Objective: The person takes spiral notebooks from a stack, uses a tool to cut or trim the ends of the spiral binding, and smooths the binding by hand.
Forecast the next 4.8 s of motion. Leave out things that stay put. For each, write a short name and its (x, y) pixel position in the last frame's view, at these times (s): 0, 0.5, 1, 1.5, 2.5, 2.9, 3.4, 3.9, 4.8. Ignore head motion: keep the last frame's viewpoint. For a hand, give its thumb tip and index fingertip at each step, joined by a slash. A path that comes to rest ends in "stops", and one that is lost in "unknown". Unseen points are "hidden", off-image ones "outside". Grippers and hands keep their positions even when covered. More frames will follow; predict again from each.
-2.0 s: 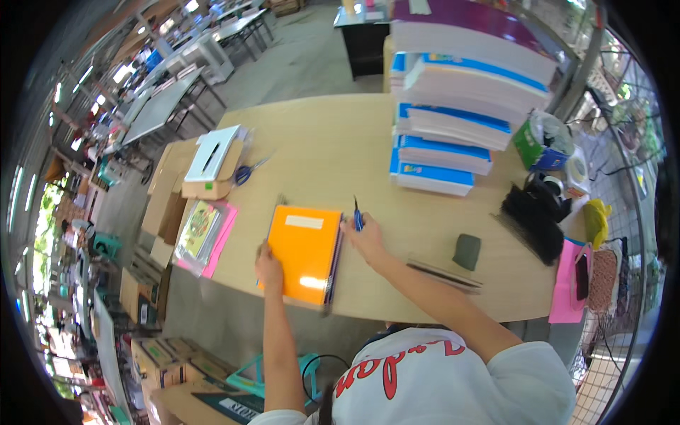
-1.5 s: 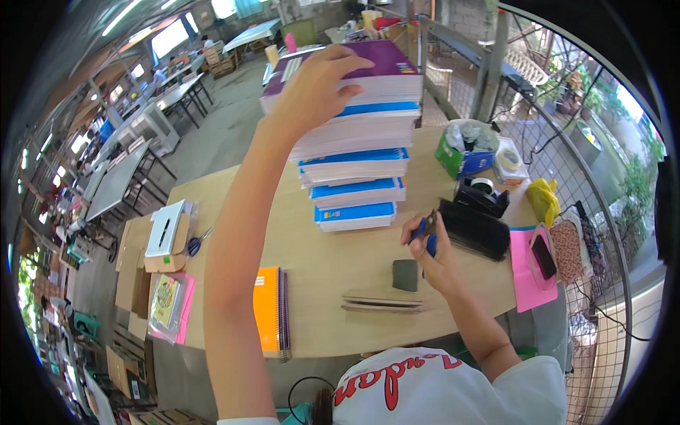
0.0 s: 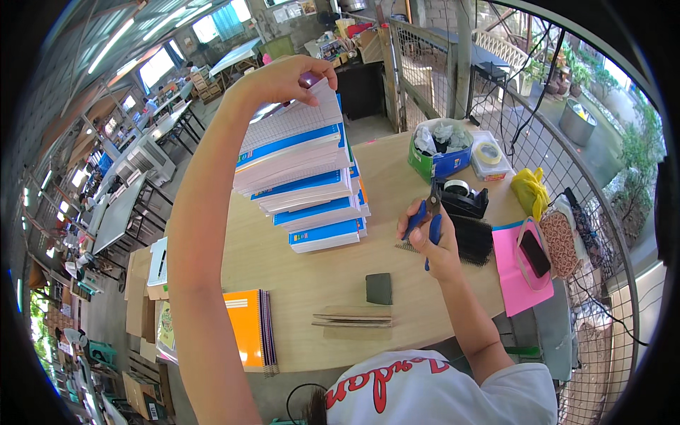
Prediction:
blue-handled cutting pliers: (428, 216) (433, 223) (426, 140) (320, 57) (322, 310) (321, 317) (384, 305) (421, 295) (433, 279)
purple notebook: (303, 85) (292, 90) (272, 92) (291, 52) (300, 302) (298, 305) (356, 322) (343, 319) (338, 320)
left hand: (312, 105)/(331, 87) (311, 107)/(332, 86) (309, 93)/(322, 82) (278, 75)/(270, 48) (282, 313)/(275, 305) (281, 319)/(273, 311) (327, 336)/(322, 317) (381, 313)/(381, 299) (384, 311)/(384, 307)
right hand: (409, 234)/(413, 212) (399, 247)/(404, 223) (406, 134)/(401, 135) (297, 23)/(302, 46) (331, 314)/(336, 301) (330, 317)/(334, 305) (393, 326)/(397, 315) (414, 309)/(419, 288) (407, 301)/(400, 296)

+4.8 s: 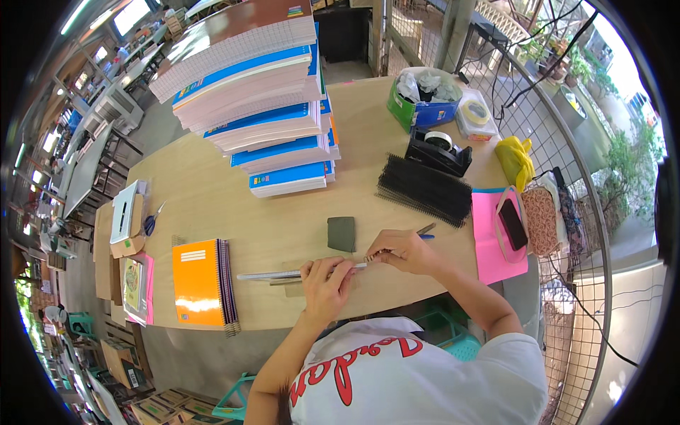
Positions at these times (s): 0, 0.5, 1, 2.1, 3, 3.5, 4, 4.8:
dark green rubber pad: (341, 234) (341, 234) (341, 234) (349, 237) (358, 235) (367, 260) (368, 243) (375, 202)
black spiral coil: (402, 243) (396, 255) (413, 255) (391, 279) (392, 268) (395, 273) (391, 272) (385, 277)
left hand: (351, 269)/(352, 266) (350, 271)/(351, 267) (353, 271)/(354, 267) (369, 281)/(364, 275) (360, 280)/(363, 270) (353, 275)/(346, 269) (339, 273)/(323, 260) (328, 288)/(325, 282)
right hand: (378, 260)/(370, 254) (374, 273)/(370, 263) (367, 276)/(368, 262) (348, 245)/(352, 219) (372, 249)/(347, 232) (375, 264)/(361, 260) (360, 231)/(359, 231) (383, 222)/(363, 198)

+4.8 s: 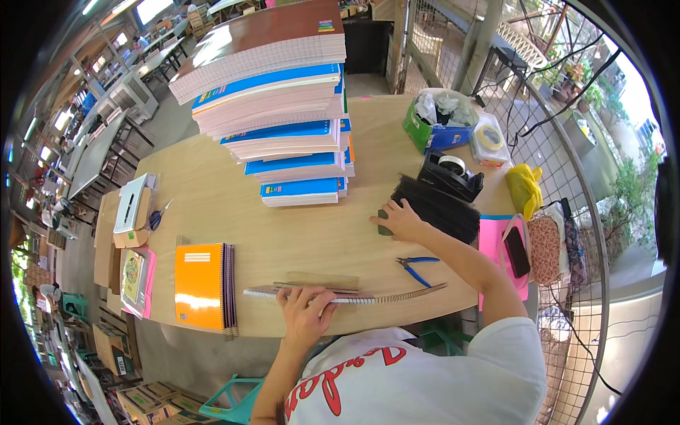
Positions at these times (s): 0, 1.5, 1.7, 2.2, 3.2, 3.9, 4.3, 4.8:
blue-handled cutting pliers: (413, 266) (413, 266) (413, 266) (413, 266) (413, 266) (413, 266) (406, 269) (240, 282)
dark green rubber pad: (386, 222) (345, 283) (340, 270) (320, 287) (287, 267) (299, 247) (326, 264) (326, 264)
black spiral coil: (391, 299) (370, 308) (365, 293) (368, 300) (340, 296) (334, 290) (328, 289) (329, 287)
left hand: (333, 305)/(332, 299) (314, 292)/(293, 284) (315, 297)/(293, 291) (311, 294)/(291, 288) (275, 286)/(262, 277) (273, 287)/(258, 270) (272, 281)/(266, 275) (270, 281)/(259, 263)
right hand: (391, 242)/(373, 217) (363, 302)/(339, 294) (351, 294)/(332, 282) (330, 288)/(313, 275) (303, 278)/(294, 265) (310, 264)/(296, 247) (407, 277)/(414, 259) (298, 263)/(290, 247)

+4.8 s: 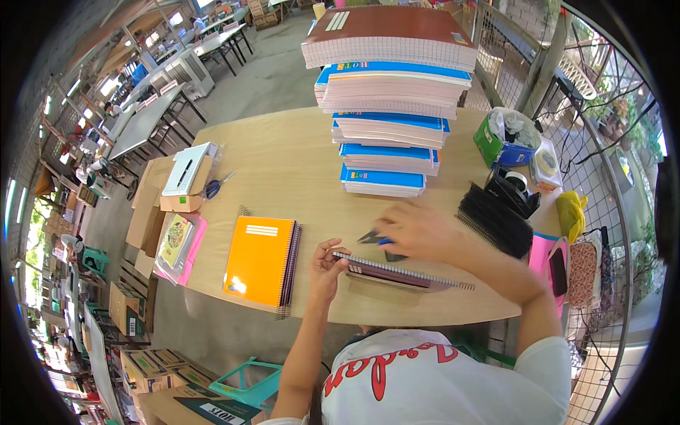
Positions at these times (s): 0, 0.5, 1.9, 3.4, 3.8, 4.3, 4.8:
blue-handled cutting pliers: (379, 239) (327, 258) hidden (507, 280) (490, 281) (480, 282) (486, 288)
purple notebook: (387, 273) (390, 278) (398, 279) (473, 282) (467, 286) (469, 283) (480, 286)
brown notebook: (389, 24) (389, 24) (389, 24) (389, 24) (369, 23) (374, 25) (380, 27)
left hand: (348, 260)/(338, 241) (348, 259)/(332, 239) (347, 258)/(329, 241) (350, 137)/(325, 104) (447, 53)/(473, 46) (445, 51)/(468, 45) (449, 48)/(467, 41)
right hand: (389, 244)/(385, 227) (349, 254)/(344, 249) (342, 256)/(338, 255) (498, 285)/(503, 275) (478, 285)/(491, 266) (465, 295)/(477, 267) (480, 235)/(495, 193)

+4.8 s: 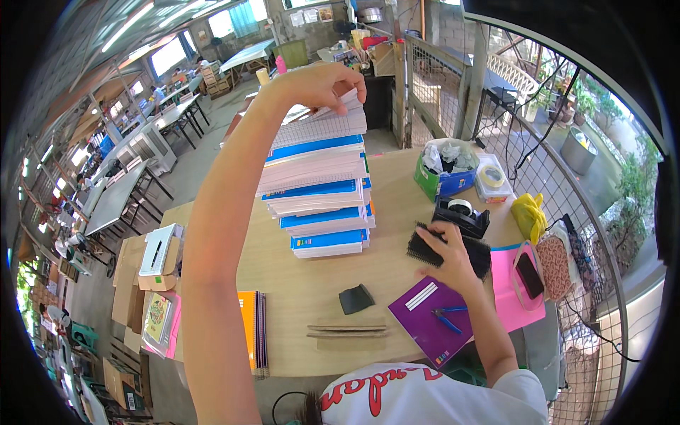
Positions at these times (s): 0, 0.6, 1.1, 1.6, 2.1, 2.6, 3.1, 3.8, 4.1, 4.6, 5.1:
brown notebook: (287, 107) (293, 107) (297, 106) (292, 98) (294, 96) (281, 104) (291, 82) (295, 315) (298, 326) (338, 328) (325, 328)
left hand: (341, 115)/(357, 102) (338, 112)/(355, 96) (329, 106)/(352, 95) (330, 125)/(338, 106) (324, 121)/(334, 103) (316, 107)/(332, 63) (328, 108)/(295, 56) (267, 320)/(265, 312) (280, 333)/(277, 325) (318, 346)/(306, 332) (362, 324)/(366, 316)
right hand: (417, 274)/(420, 233) (355, 125)/(365, 100) (345, 117)/(353, 95) (346, 119)/(358, 92) (343, 121)/(357, 93) (350, 113)/(358, 88) (331, 57)/(329, 56) (342, 309)/(340, 303) (344, 324)/(334, 318) (374, 328)/(372, 314) (423, 266)/(425, 261)

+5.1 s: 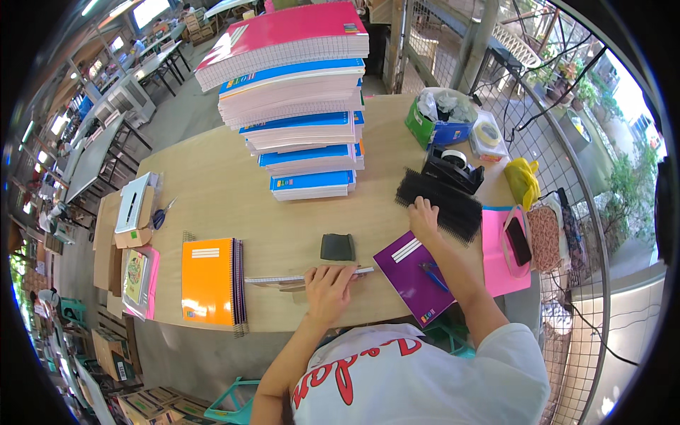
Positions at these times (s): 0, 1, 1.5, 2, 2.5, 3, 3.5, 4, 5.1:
dark green rubber pad: (337, 246) (337, 246) (337, 246) (337, 246) (336, 246) (375, 257) (368, 271) (364, 273) (325, 256)
black spiral coil: hidden (382, 266) (379, 276) (372, 284) (378, 285) (379, 286) (372, 283) (369, 287) (335, 280)
left hand: (350, 275)/(355, 267) (361, 280)/(362, 275) (357, 280)/(357, 277) (361, 288)/(362, 283) (372, 292)/(370, 285) (358, 291)/(348, 282) (359, 288)/(338, 269) (334, 288)/(326, 280) (306, 282)/(274, 275)
right hand: (412, 216)/(415, 211) (392, 266)/(380, 261) (382, 279)/(379, 269) (378, 290)/(372, 280) (349, 245)/(327, 246) (387, 283)/(369, 273) (373, 262)/(373, 260) (384, 280)/(364, 275) (336, 272)/(320, 268)

